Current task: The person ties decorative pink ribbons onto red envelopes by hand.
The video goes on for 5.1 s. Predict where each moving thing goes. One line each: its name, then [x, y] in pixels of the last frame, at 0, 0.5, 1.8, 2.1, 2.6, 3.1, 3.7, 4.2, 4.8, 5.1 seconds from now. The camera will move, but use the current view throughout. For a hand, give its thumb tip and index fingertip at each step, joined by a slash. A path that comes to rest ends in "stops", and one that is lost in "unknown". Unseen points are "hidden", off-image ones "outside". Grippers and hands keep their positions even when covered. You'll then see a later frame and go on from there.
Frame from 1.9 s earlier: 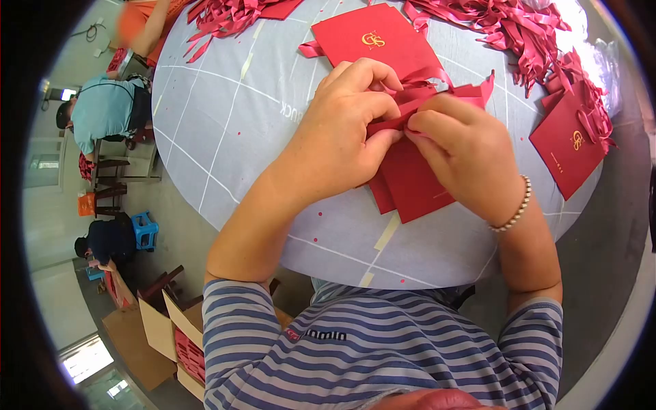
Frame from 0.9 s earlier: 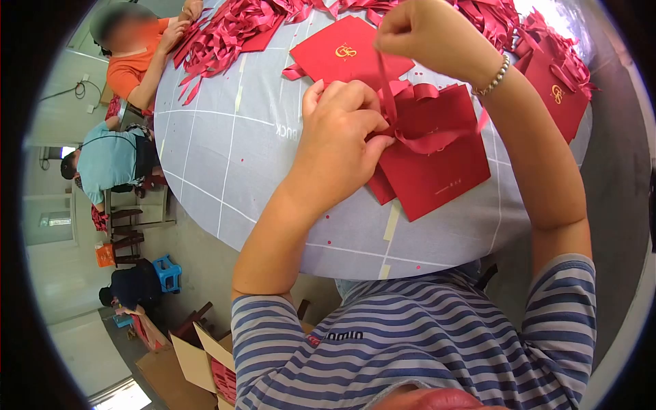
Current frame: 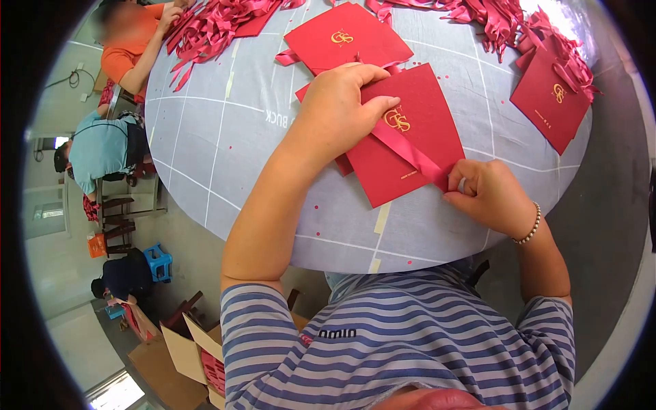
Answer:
red paper gift bag with gold logo: [402, 138] [382, 146] [375, 152] [377, 154] [381, 163] [415, 159] [409, 157] [414, 168] [381, 172] [385, 176]
pink satin ribbon: [415, 156] [411, 146] [387, 137] [391, 137] [383, 142] [416, 167] [409, 154] [414, 145] [386, 166] [395, 125]
left hand: [395, 96]/[384, 82] [367, 95]/[357, 99] [364, 100]/[353, 94] [367, 100]/[353, 95] [374, 109]/[367, 103] [390, 138]/[390, 129] [382, 140]/[385, 125] [390, 153]/[390, 140] [374, 112]/[373, 121] [380, 109]/[382, 126]
right hand: [447, 206]/[451, 190] [481, 158]/[476, 149] [395, 108]/[387, 92] [398, 102]/[397, 93] [391, 97]/[394, 95] [418, 120]/[423, 118] [411, 113]/[409, 112] [409, 54]/[399, 79] [367, 92]/[369, 96] [380, 73]/[380, 81]

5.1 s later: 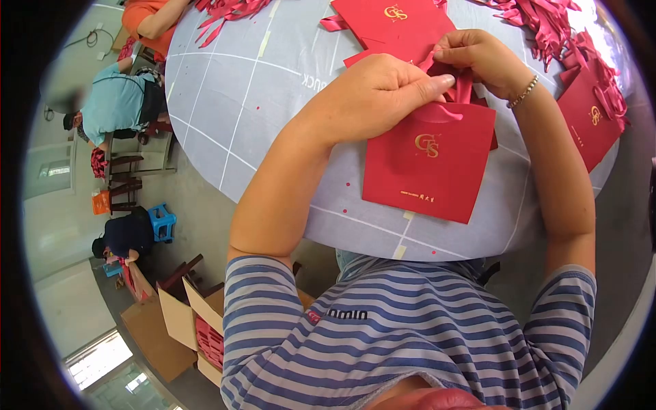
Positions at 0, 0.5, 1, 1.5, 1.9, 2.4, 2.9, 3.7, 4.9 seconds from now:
red paper gift bag with gold logo: [428, 161] [441, 124] [583, 115] [578, 124] stops
red paper gift bag with gold logo: hidden hidden [450, 110] [443, 113] [439, 105] [435, 34] [450, 122] [423, 93] [442, 112]
pink satin ribbon: [443, 111] [443, 71] [601, 85] [603, 101] [603, 101] [603, 101] [603, 101] [603, 101] hidden
left hand: [441, 91]/[435, 108] [433, 80]/[428, 66] [436, 102]/[424, 43] [433, 126]/[430, 80] [426, 79]/[412, 40] [402, 40]/outside [429, 111]/[437, 82] [399, 66]/[374, 58] [421, 82]/[402, 65]
right hand: [434, 56]/[432, 63] [491, 50]/[480, 80] [619, 135]/[621, 125] [505, 128]/[510, 89] [458, 108]/[463, 95] [477, 97]/[484, 89] [469, 180]/[471, 154] [448, 253]/[448, 242] [493, 33]/[485, 25]

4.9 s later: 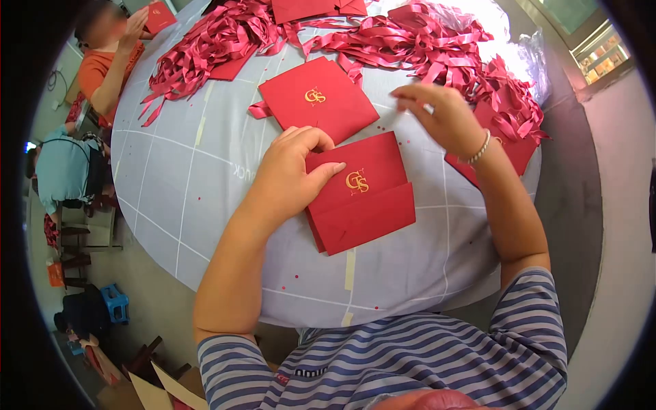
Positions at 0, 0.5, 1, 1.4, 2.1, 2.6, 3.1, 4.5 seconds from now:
red paper gift bag with gold logo: [361, 190] [337, 205] [363, 198] [362, 191] [360, 196] [360, 205] [363, 208] [388, 208]
pink satin ribbon: hidden [400, 116] [407, 114] [407, 111] [408, 118] [411, 122] [414, 126] [400, 188]
left hand: [341, 166]/[322, 154] [336, 157]/[329, 151] [335, 181]/[338, 154] [333, 172]/[332, 147] [337, 176]/[336, 150] [341, 178]/[349, 154] [345, 184]/[349, 161] [357, 178]/[358, 177]
right hand: [402, 103]/[395, 96] [354, 156]/[359, 151] [373, 154]/[375, 151] [375, 156]/[369, 150] [362, 164]/[361, 158] [368, 169]/[367, 166] [369, 172]/[372, 170] [368, 157]/[373, 153]

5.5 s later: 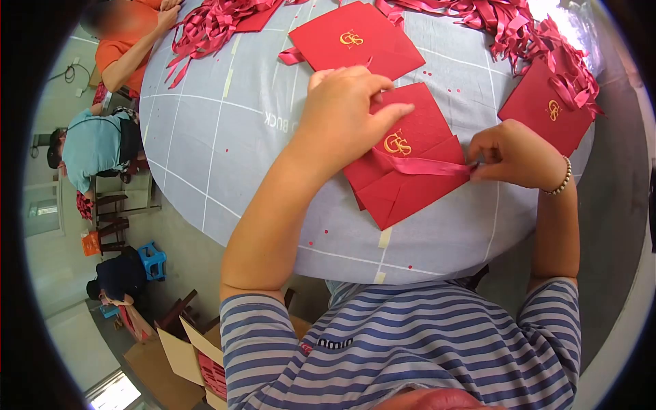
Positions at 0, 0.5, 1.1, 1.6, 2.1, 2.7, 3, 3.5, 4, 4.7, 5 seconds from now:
red paper gift bag with gold logo: [406, 159] [399, 167] [388, 148] [389, 153] [389, 162] [408, 168] [419, 176] [413, 171] [437, 188] [428, 164] [421, 165]
pink satin ribbon: [422, 166] [418, 162] [411, 145] [403, 153] [395, 161] [418, 157] [427, 154] [402, 135] [444, 135] [398, 137] [410, 88]
left hand: [398, 108]/[386, 93] [391, 140]/[381, 119] [371, 110]/[368, 93] [376, 116]/[370, 98] [371, 116]/[368, 109] [385, 127]/[382, 129] [395, 132]/[391, 140] [391, 131]/[395, 128] [406, 151]/[412, 149] [395, 110]/[404, 119] [397, 107]/[399, 118]
right hand: [481, 181]/[478, 162] [481, 88]/[460, 68] [413, 99]/[410, 93] [402, 108]/[403, 101] [392, 112]/[395, 101] [410, 97]/[421, 92] [421, 106]/[435, 105] [425, 44]/[417, 50] [407, 118]/[390, 146] [420, 135]/[406, 116] [418, 99]/[395, 86]

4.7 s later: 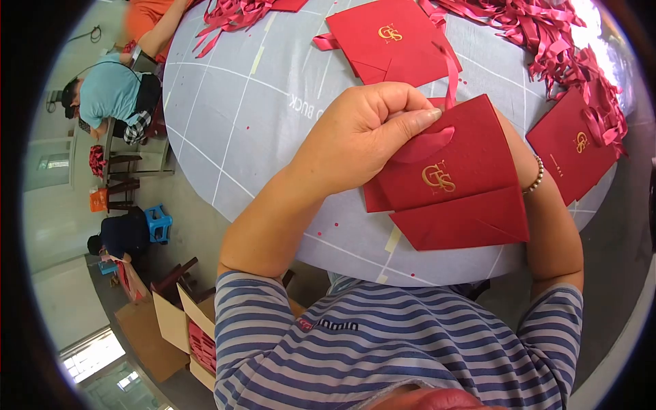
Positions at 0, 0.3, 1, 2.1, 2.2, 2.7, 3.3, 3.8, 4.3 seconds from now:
red paper gift bag with gold logo: [451, 176] [444, 177] [444, 185] [316, 173] [318, 176] [328, 168] [291, 158] [384, 182] [433, 178]
red paper gift bag with gold logo: [375, 197] [375, 197] [375, 197] [375, 197] [410, 195] [400, 208] [397, 76] [408, 67] [408, 67]
pink satin ribbon: [425, 143] [446, 96] [458, 74] [302, 36] [306, 36] [313, 30] [257, 32] [469, 133] [481, 88]
left hand: [428, 116]/[435, 127] [431, 114]/[430, 125] [422, 94]/[416, 111] [308, 52]/[325, 73] [256, 54]/[314, 62] [239, 46]/[299, 71] [218, 55]/[256, 62] [296, 13]/[329, 37] [414, 155]/[414, 118]
right hand: [447, 145]/[437, 123] [453, 109]/[431, 90] [480, 72]/[459, 88] [452, 132]/[461, 116] [446, 167]/[453, 141] [419, 193]/[421, 152] [412, 80]/[417, 40] [442, 126]/[455, 140] [502, 68]/[506, 59]

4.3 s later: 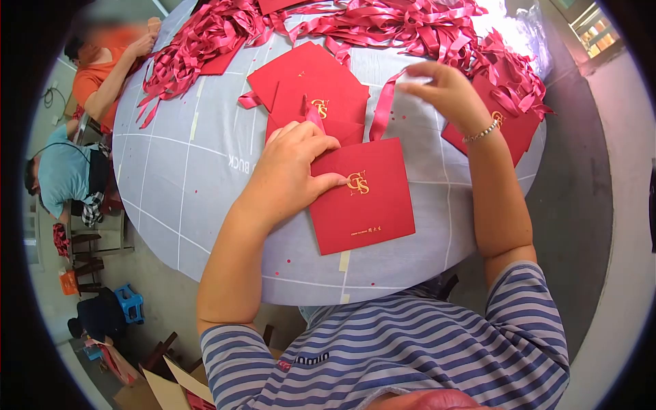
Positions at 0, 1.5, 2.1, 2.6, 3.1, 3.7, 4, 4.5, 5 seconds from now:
red paper gift bag with gold logo: [361, 197] [352, 198] [353, 189] [352, 185] [349, 190] [345, 196] [341, 198] [353, 195] [365, 194]
pink satin ribbon: [383, 108] [361, 125] [364, 105] [362, 107] [361, 106] [360, 107] [357, 106] [320, 118] [335, 119]
pink satin ribbon: hidden [407, 123] [399, 96] [401, 99] [393, 105] [392, 107] [396, 106] [399, 96] [384, 171]
left hand: [339, 182]/[331, 151] [324, 180]/[315, 155] [316, 171]/[312, 145] [318, 169]/[310, 150] [321, 172]/[315, 154] [323, 168]/[314, 153] [317, 164]/[314, 151] [326, 162]/[325, 149] [338, 162]/[335, 162]
right hand: [401, 84]/[406, 74] [433, 106]/[435, 102] [343, 145]/[347, 141] [358, 146]/[349, 138] [342, 156]/[343, 149] [343, 160]/[338, 152] [337, 164]/[334, 156] [343, 156]/[344, 142] [352, 143]/[362, 142]

